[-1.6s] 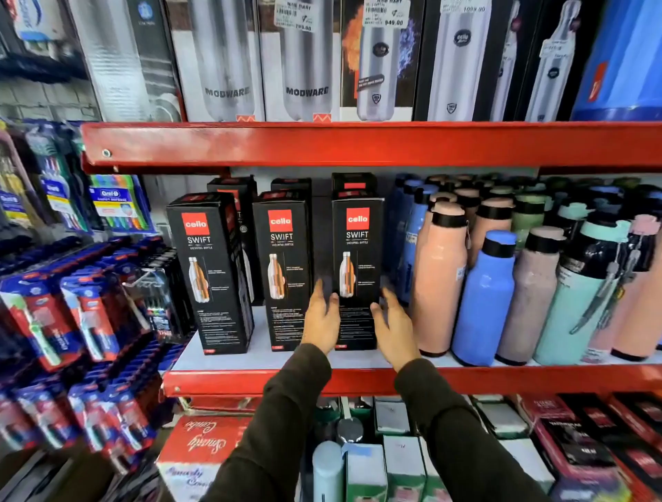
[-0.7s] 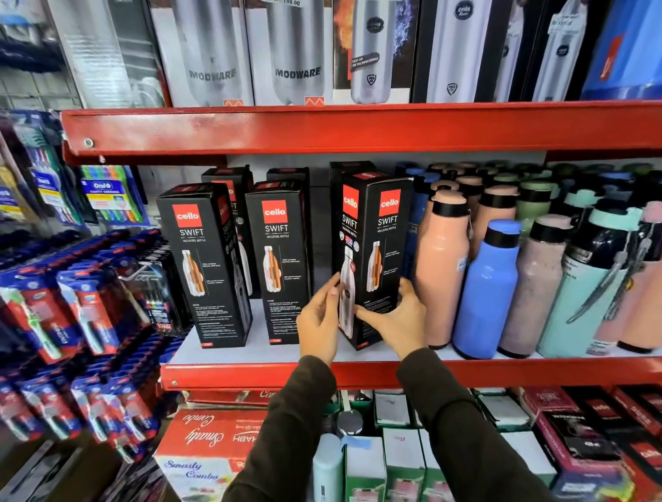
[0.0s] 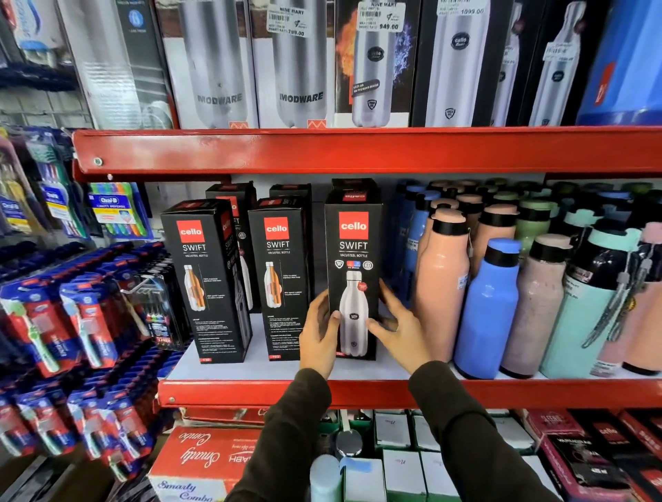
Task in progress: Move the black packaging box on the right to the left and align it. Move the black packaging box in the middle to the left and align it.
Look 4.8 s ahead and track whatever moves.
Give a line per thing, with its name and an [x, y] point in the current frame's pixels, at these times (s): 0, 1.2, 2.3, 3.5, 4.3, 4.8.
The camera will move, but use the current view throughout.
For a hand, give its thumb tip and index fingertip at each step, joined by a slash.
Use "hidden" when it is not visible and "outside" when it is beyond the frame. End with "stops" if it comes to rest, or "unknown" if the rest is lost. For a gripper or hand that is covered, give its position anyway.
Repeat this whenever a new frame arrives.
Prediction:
left hand: [337, 316]/[331, 293] [330, 327]/[326, 305] [239, 318]/[262, 304] [261, 322]/[258, 307] [236, 324]/[236, 310] [189, 319]/[187, 302]
right hand: [366, 322]/[379, 281] [382, 333]/[386, 309] [262, 337]/[303, 305] [295, 326]/[304, 289] [280, 327]/[285, 301] [223, 341]/[238, 305]

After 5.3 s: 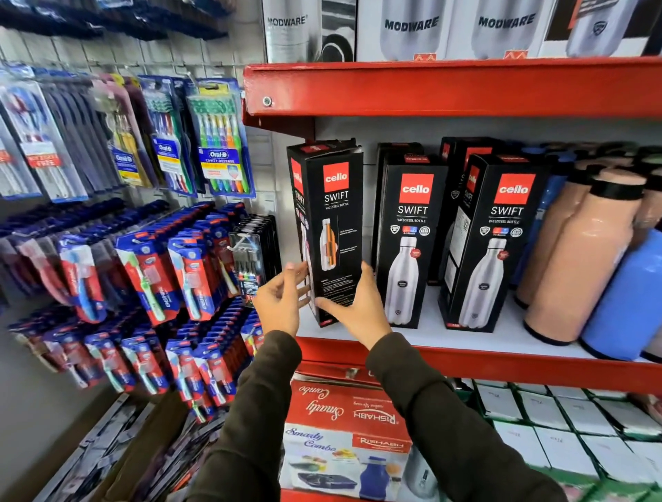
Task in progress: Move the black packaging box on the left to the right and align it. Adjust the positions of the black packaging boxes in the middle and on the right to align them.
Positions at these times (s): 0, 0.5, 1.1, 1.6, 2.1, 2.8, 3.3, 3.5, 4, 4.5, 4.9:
black Cello Swift bottle box: [328, 234] [327, 238] [324, 240] [329, 239] [329, 246] [323, 251] stops
left hand: [291, 266]/[305, 264] [298, 268]/[297, 255] [306, 275]/[301, 262] [312, 276]/[309, 262] [311, 288]/[304, 272] [299, 302]/[288, 288] [386, 274]/[364, 257] [381, 278]/[378, 276] [384, 292]/[378, 288] [384, 302]/[376, 296] [441, 316]/[428, 289]
right hand: [317, 300]/[347, 261] [318, 294]/[348, 259] [339, 289]/[352, 249] [344, 286]/[353, 263] [346, 294]/[352, 273] [372, 302]/[379, 281] [422, 283]/[428, 270] [421, 282]/[426, 272] [428, 296]/[432, 282] [438, 311]/[436, 300] [493, 310]/[497, 290]

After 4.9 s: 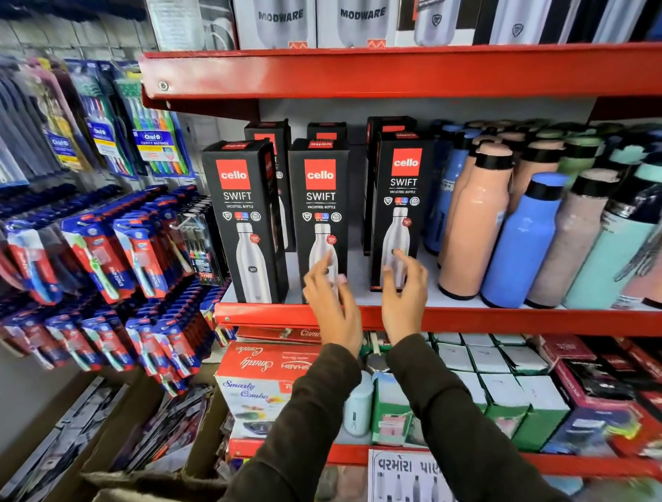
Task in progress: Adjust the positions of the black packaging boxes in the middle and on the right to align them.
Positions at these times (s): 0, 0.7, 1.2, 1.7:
left hand: [339, 274]/[330, 251] [379, 244]/[380, 248] [376, 258]/[373, 257] [379, 265]/[371, 261]
right hand: [389, 268]/[395, 251] [413, 249]/[419, 241] [418, 262]/[419, 252] [418, 270]/[420, 258]

